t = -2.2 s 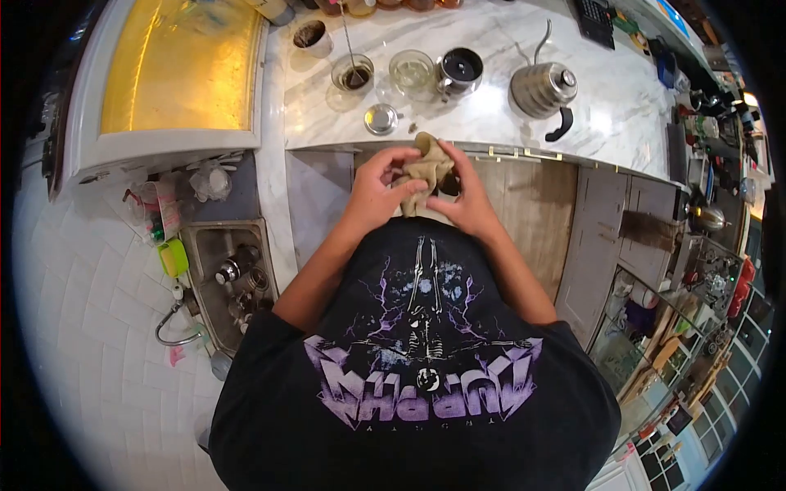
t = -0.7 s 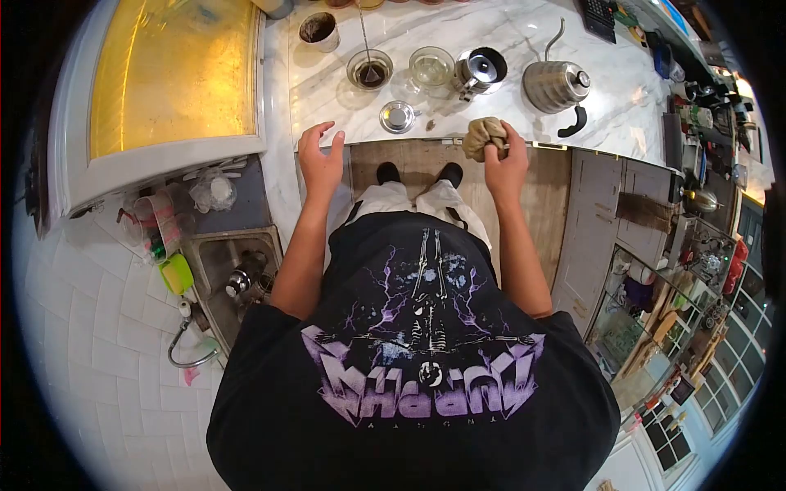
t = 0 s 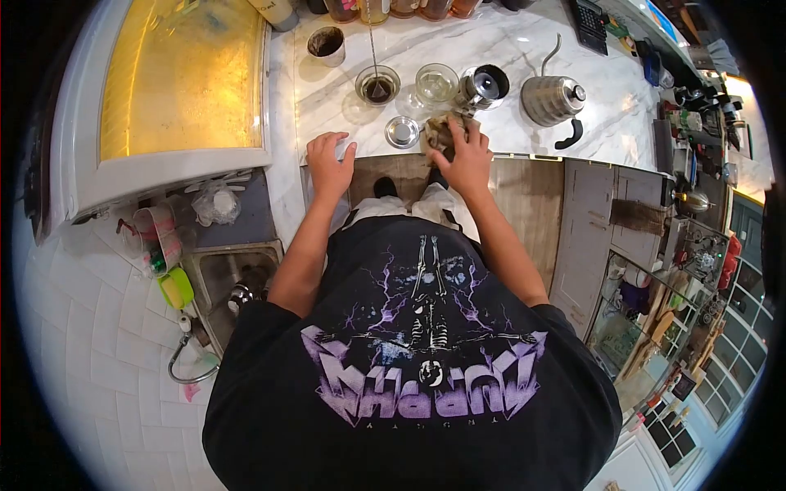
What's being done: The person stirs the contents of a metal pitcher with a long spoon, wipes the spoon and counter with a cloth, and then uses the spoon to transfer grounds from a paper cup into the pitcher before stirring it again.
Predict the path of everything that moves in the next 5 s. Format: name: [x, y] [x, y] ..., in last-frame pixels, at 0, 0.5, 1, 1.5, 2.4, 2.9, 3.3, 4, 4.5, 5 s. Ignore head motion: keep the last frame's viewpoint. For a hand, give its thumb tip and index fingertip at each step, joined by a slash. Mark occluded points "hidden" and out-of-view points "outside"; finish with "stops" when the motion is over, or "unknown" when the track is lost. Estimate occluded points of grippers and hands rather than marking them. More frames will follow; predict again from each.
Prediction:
olive-brown cloth: [442, 133] [443, 129] [442, 127] [438, 126] [436, 131] [443, 133] [442, 132] [486, 162] [530, 131] [508, 104]
left hand: [352, 146]/[346, 136] [353, 138]/[347, 131] [352, 137]/[346, 130] [353, 136]/[346, 130] [353, 137]/[349, 128] [356, 138]/[349, 129] [357, 139]/[349, 129] [376, 170]/[356, 156] [431, 172]/[409, 159] [442, 158]/[437, 151]
right hand: [439, 150]/[453, 119] [442, 146]/[449, 117] [444, 144]/[446, 119] [449, 141]/[444, 120] [439, 141]/[443, 119] [444, 140]/[455, 122] [444, 145]/[455, 121] [494, 172]/[498, 145] [537, 142]/[549, 122] [512, 121]/[521, 102]

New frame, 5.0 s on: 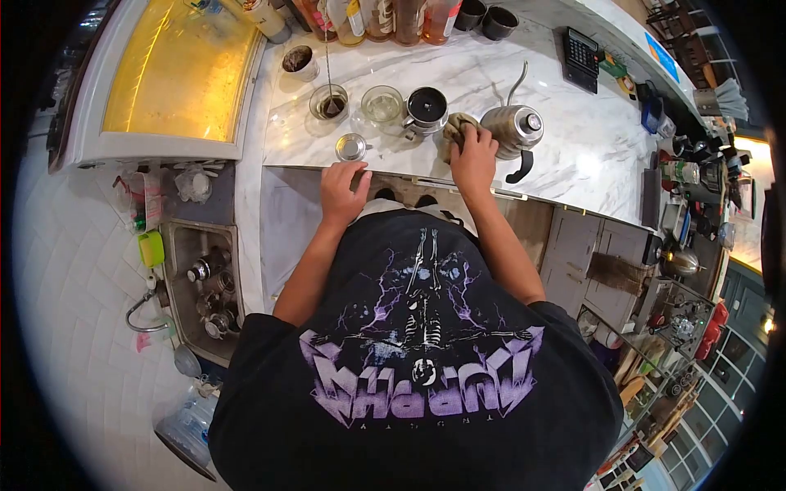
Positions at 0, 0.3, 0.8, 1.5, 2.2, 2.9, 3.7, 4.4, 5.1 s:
long metal bar spoon: [328, 64] [328, 64] [328, 64] [328, 64] [433, 75] [504, 111] [496, 123] [500, 128] [505, 132]
left hand: [368, 175]/[364, 167] [375, 161]/[371, 148] [343, 142]/[340, 130] [289, 156]/[285, 148] [318, 146]/[316, 136] [404, 128]/[399, 113] [406, 127]/[400, 122] [389, 131]/[388, 122] [385, 144]/[385, 132]
right hand: [454, 147]/[467, 129] [458, 144]/[472, 129] [442, 88]/[449, 82] [315, 56]/[323, 62] [473, 62]/[454, 67] [492, 108]/[485, 108] [498, 120]/[484, 117] [508, 128]/[491, 123] [513, 130]/[496, 125]

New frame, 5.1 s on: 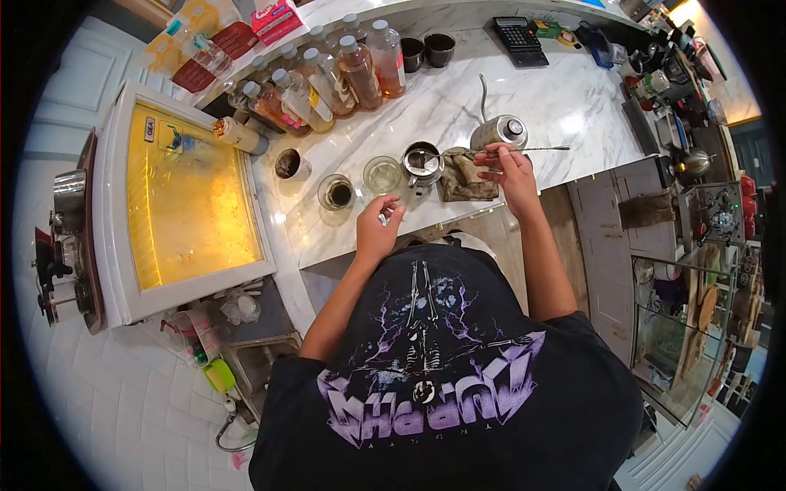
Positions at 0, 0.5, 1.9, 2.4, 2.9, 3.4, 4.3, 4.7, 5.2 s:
long metal bar spoon: [496, 151] [497, 151] [444, 143] [388, 168] [382, 180] [384, 184] [479, 168] [473, 163] [469, 181]
round metal filter disc: [422, 161] [421, 157] [365, 155] [327, 178] [335, 191] stops
left hand: [402, 210]/[397, 199] [399, 220]/[391, 207] [361, 237]/[349, 230] [312, 229]/[305, 220] [312, 232]/[307, 224] [315, 236]/[310, 228] [338, 235]/[333, 228] [400, 212]/[386, 195] [411, 184]/[415, 186]
right hand: [502, 147]/[486, 148] [506, 147]/[489, 147] [459, 138]/[438, 139] [396, 164]/[383, 165] [382, 178]/[373, 180] [382, 182]/[373, 185] [477, 166]/[465, 164] [463, 166]/[459, 159] [459, 179]/[454, 170]

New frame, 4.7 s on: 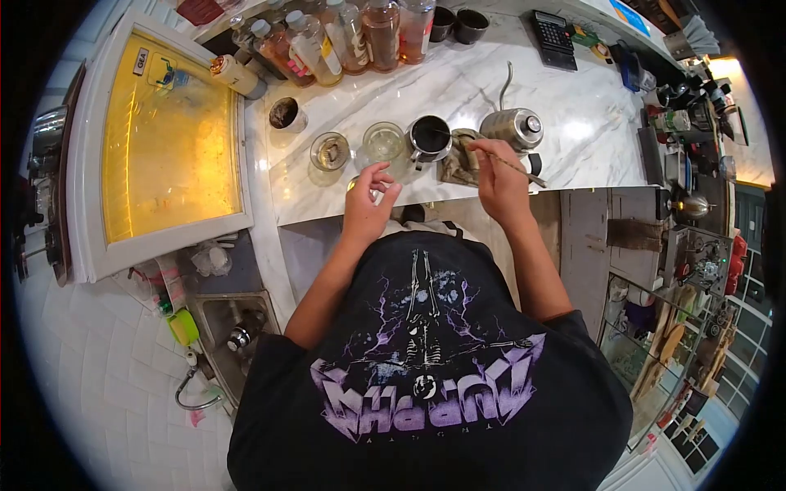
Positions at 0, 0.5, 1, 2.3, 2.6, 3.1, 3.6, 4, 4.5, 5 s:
long metal bar spoon: [489, 153] [480, 170] [468, 178] [478, 174] [480, 172] [484, 164] stops
left hand: [397, 186]/[385, 165] [414, 158]/[417, 160] [414, 157]/[419, 161] [414, 158]/[419, 162] [414, 159]/[417, 163] [414, 160]/[416, 164] [414, 159]/[411, 154] [414, 159]/[411, 155] [414, 160]/[411, 160] [415, 159]/[413, 162]
right hand: [478, 154]/[475, 146] [470, 166]/[467, 155] [461, 177]/[459, 163] [469, 172]/[467, 161] [471, 169]/[468, 160] stops

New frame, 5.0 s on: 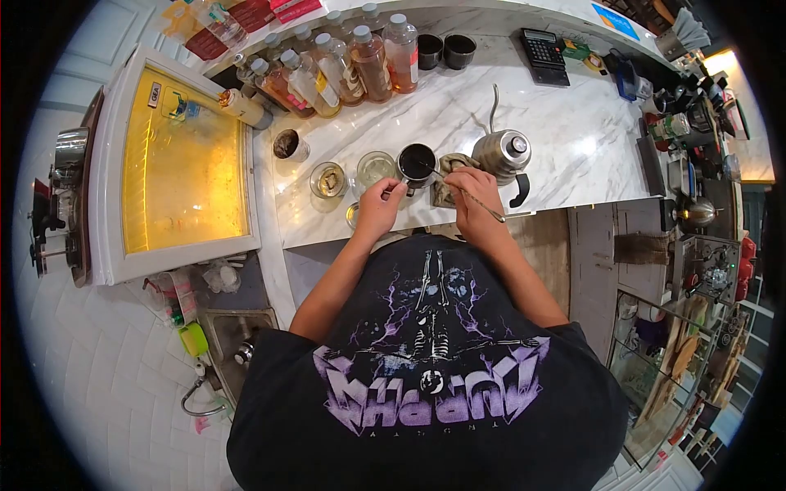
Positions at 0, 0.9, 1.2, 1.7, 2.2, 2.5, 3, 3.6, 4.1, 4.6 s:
long metal bar spoon: [463, 190] [463, 205] [465, 208] [466, 209] [465, 210] [464, 209] [464, 204] [464, 202] [465, 203] hidden
right hand: [452, 189]/[448, 182] [456, 206]/[449, 194] [457, 208]/[451, 198] [456, 209]/[452, 198] [455, 207]/[450, 197] stops

